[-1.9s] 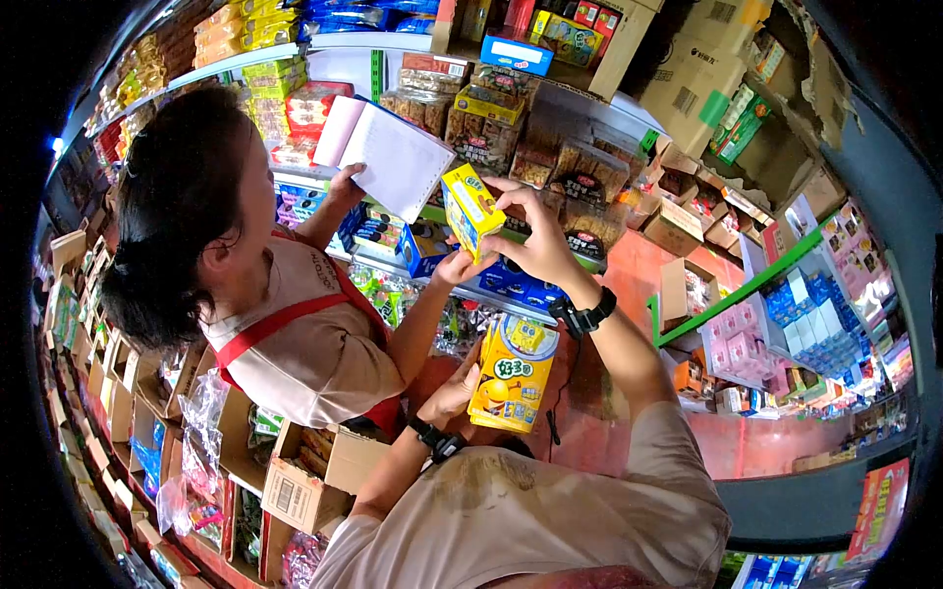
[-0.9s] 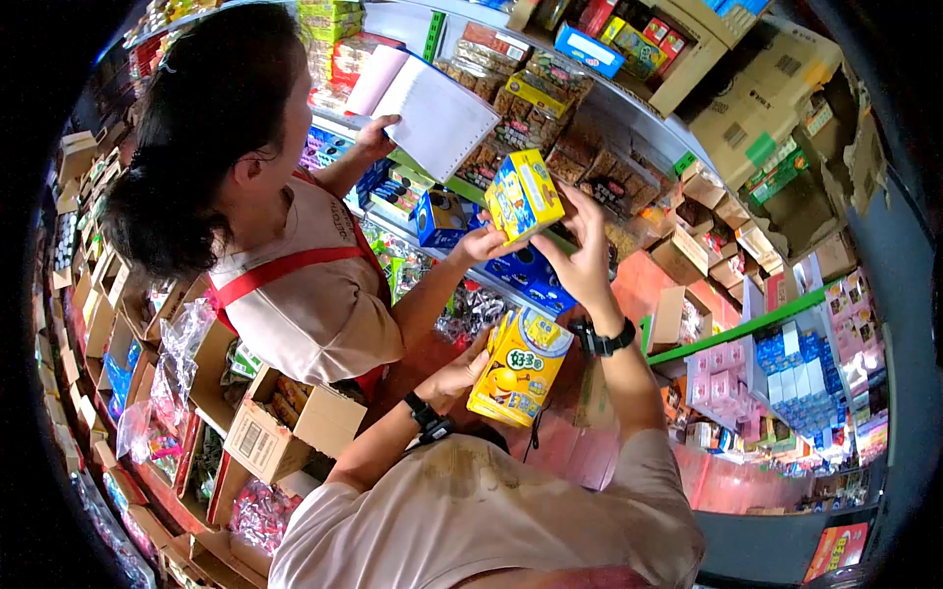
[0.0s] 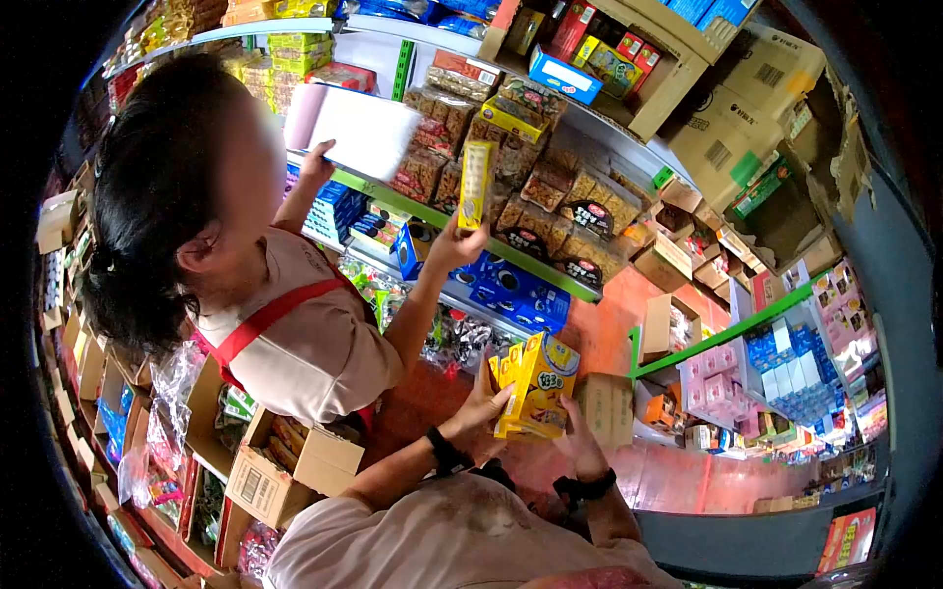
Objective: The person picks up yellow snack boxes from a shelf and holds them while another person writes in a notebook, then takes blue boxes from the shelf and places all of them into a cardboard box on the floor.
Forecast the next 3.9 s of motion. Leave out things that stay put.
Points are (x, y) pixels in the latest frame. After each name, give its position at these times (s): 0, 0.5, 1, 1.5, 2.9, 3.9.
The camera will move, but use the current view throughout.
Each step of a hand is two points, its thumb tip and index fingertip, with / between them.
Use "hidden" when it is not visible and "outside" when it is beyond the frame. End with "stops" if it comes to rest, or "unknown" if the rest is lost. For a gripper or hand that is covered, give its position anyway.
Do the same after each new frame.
stack of yellow snack boxes: (533, 387) (534, 377) (512, 370) (551, 364) (556, 365) (529, 384)
left hand: (511, 382)/(477, 344) (512, 379)/(485, 341) (487, 363)/(495, 339) (536, 373)/(545, 361) (557, 378)/(566, 359) (499, 380)/(510, 350)
right hand: (565, 396)/(547, 387) (555, 388)/(537, 379) (535, 405)/(537, 376) (579, 387)/(563, 350) (590, 379)/(570, 347) (560, 392)/(546, 371)

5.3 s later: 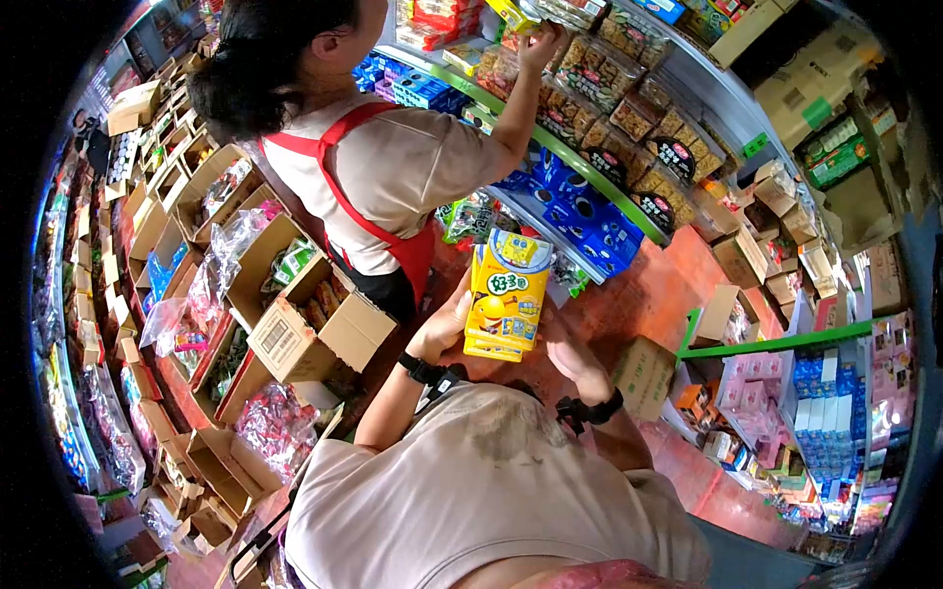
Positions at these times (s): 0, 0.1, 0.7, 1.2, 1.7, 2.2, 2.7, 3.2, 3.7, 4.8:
stack of yellow snack boxes: (507, 296) (509, 296) (514, 304) (513, 305) (519, 297) (516, 269) (523, 257) (544, 255) (540, 258) (555, 227)
left hand: (474, 293)/(492, 261) (475, 291)/(487, 260) (485, 303)/(499, 268) (478, 297)/(502, 270) (481, 284)/(505, 258) (501, 284)/(528, 260) (502, 270)/(516, 239) (540, 268)/(538, 243) (537, 252)/(519, 230) (530, 206)/(550, 225)
right hand: (542, 306)/(528, 282) (540, 307)/(527, 284) (544, 316)/(530, 295) (545, 318)/(532, 297) (555, 309)/(545, 287) (592, 276)/(576, 263) (575, 231)/(561, 220) (587, 218)/(563, 211) (570, 216)/(545, 206) (586, 209)/(568, 207)

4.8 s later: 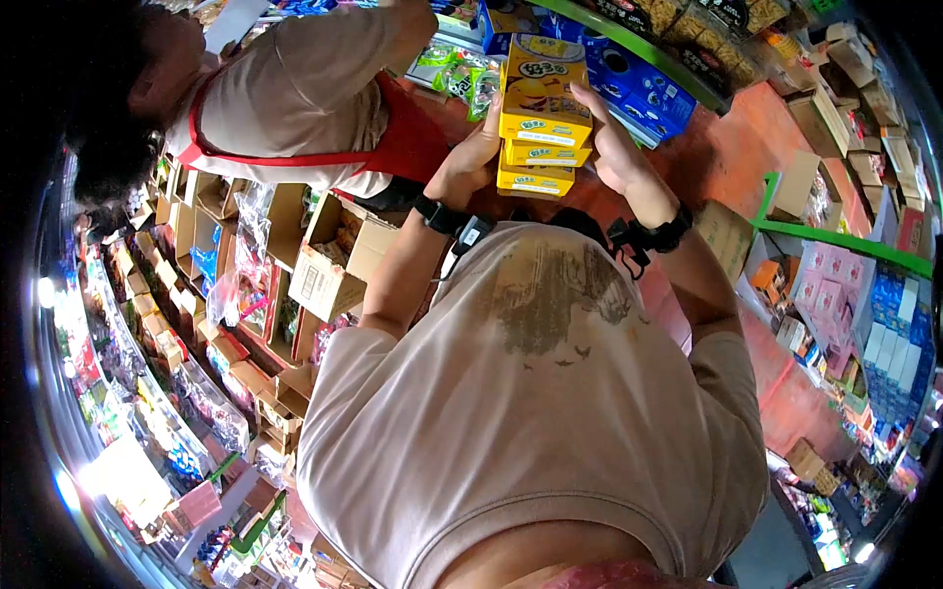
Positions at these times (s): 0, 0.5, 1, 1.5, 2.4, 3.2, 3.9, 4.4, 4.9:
stack of yellow snack boxes: (544, 112) (569, 136) (588, 134) (605, 128) (569, 152) (587, 184) (570, 233) (535, 214) (535, 234)
left hand: (501, 94)/(543, 106) (544, 199)/(467, 56) (550, 231)/(475, 60) (551, 223)/(517, 72) (526, 150)/(516, 88) (534, 189)/(550, 128) (505, 244)/(534, 161) (479, 219)/(520, 157) (485, 227)/(532, 163)
right hand: (577, 85)/(559, 81) (586, 198)/(564, 140) (611, 251)/(595, 166) (684, 186)/(625, 173) (580, 152)/(564, 146) (627, 196)/(609, 180) (608, 251)/(596, 221) (565, 256)/(552, 228) (561, 262)/(558, 232)

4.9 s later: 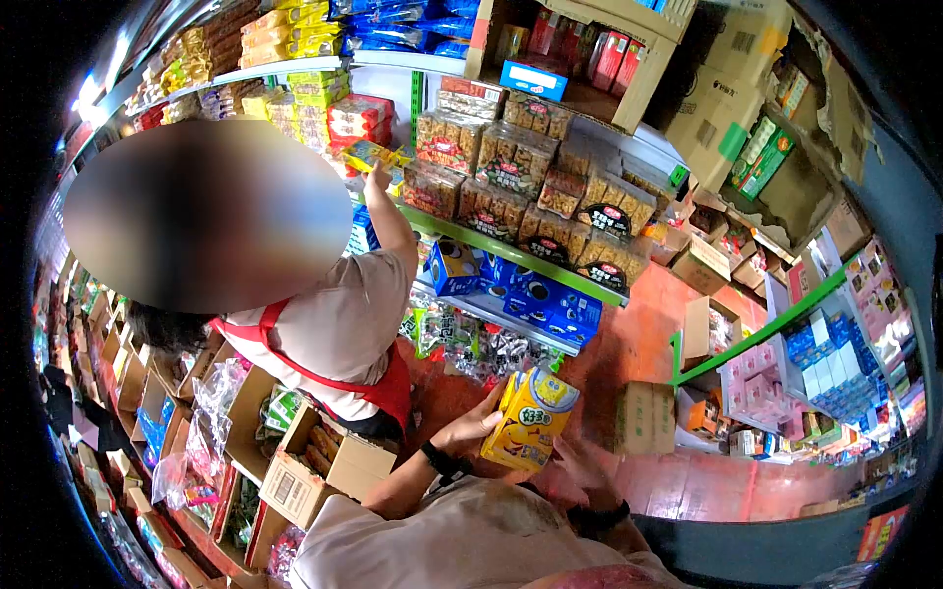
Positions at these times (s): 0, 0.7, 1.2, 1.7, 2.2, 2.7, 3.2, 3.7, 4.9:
stack of yellow snack boxes: (529, 420) (527, 417) (527, 415) (515, 405) (465, 362) (403, 318) (424, 284) (419, 295) (430, 402)
left hand: (501, 416)/(514, 375) (493, 409)/(518, 377) (495, 412)/(516, 372) (481, 405)/(510, 373) (455, 383)/(481, 351) (396, 335)/(412, 306) (413, 305)/(424, 278) (405, 310)/(417, 285) (423, 417)/(448, 395)
right hand: (551, 433)/(540, 419) (560, 429)/(548, 412) (570, 418)/(555, 406) (615, 349)/(611, 310) outside outside outside outside (504, 67)/(509, 47)

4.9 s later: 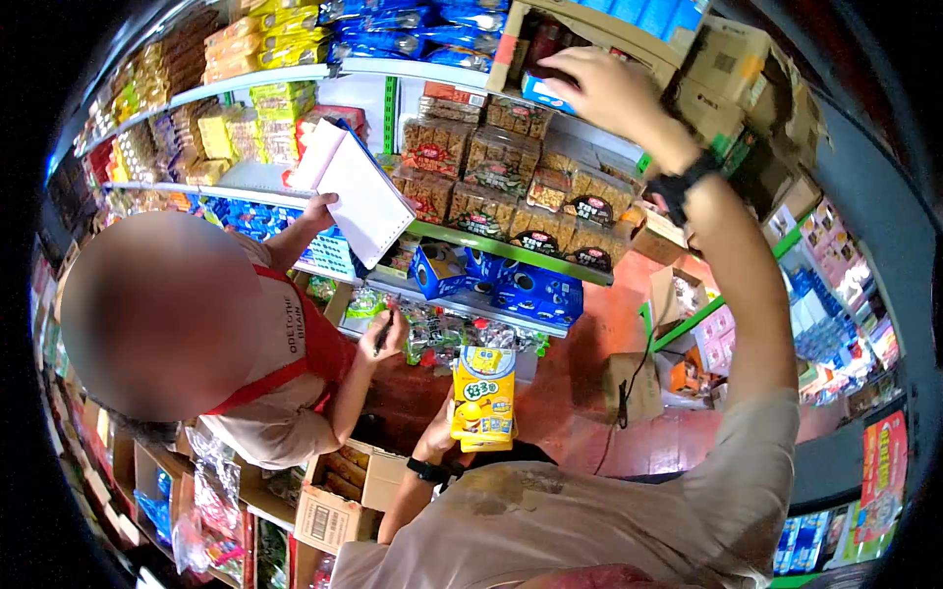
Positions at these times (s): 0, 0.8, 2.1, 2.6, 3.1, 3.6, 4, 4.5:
stack of yellow snack boxes: (483, 398) (524, 412) (531, 403) (531, 406) (528, 405) (526, 403) (521, 402) (528, 396)
yellow snack box with green-patterned back: hidden hidden (573, 97) (589, 115) (637, 151) (661, 187) (663, 196) (635, 183)
left hand: (484, 412)/(495, 387) (500, 419)/(503, 385) (505, 402)/(513, 373) (501, 407)/(516, 378) unknown
right hand: (525, 82)/(524, 63) (505, 52)/(510, 54) (624, 110)/(628, 82) (647, 125)/(638, 95) (676, 149)/(654, 134) (635, 194)/(714, 147) (635, 206)/(711, 155) (648, 203)/(696, 149)

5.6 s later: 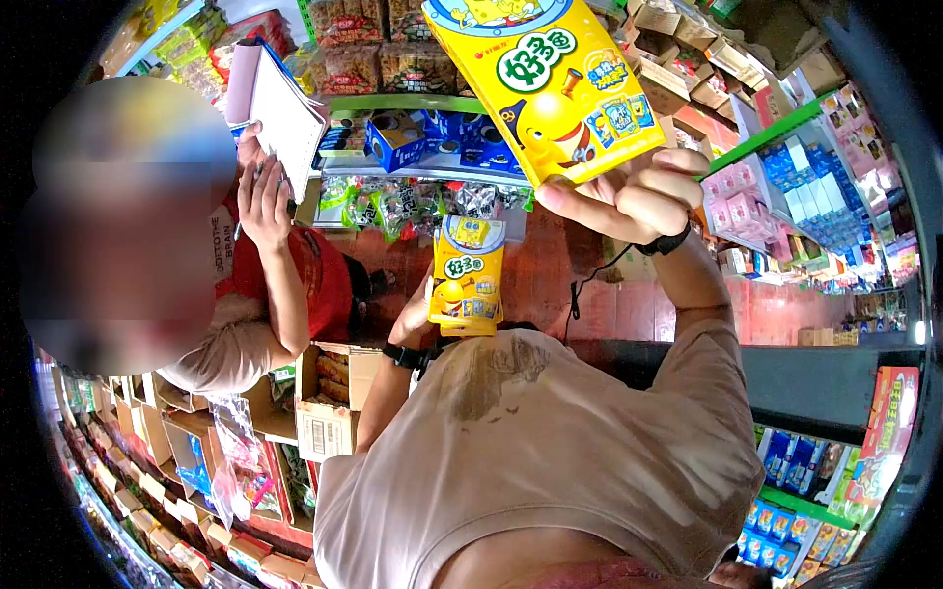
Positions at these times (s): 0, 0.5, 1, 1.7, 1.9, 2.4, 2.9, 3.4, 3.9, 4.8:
stack of yellow snack boxes: (467, 275) (440, 239) (421, 231) (448, 350) (486, 407) (560, 568) outside outside outside outside
yellow snack box with green-patterned back: (545, 81) (459, 148) (441, 212) (451, 281) (465, 341) (496, 545) (499, 585) outside outside outside
left hand: (460, 300)/(462, 257) (430, 237)/(442, 216) (409, 237)/(411, 207) (458, 343)/(397, 364) (493, 406)/(449, 439) (577, 587)/outside outside outside outside (847, 487)/(861, 447)
right hand: (546, 175)/(531, 202) (479, 204)/(477, 240) (448, 288)/(422, 253) (456, 280)/(442, 301) (476, 350)/(464, 361) (492, 579)/(520, 582) outside outside (560, 588)/outside (653, 353)/(641, 348)

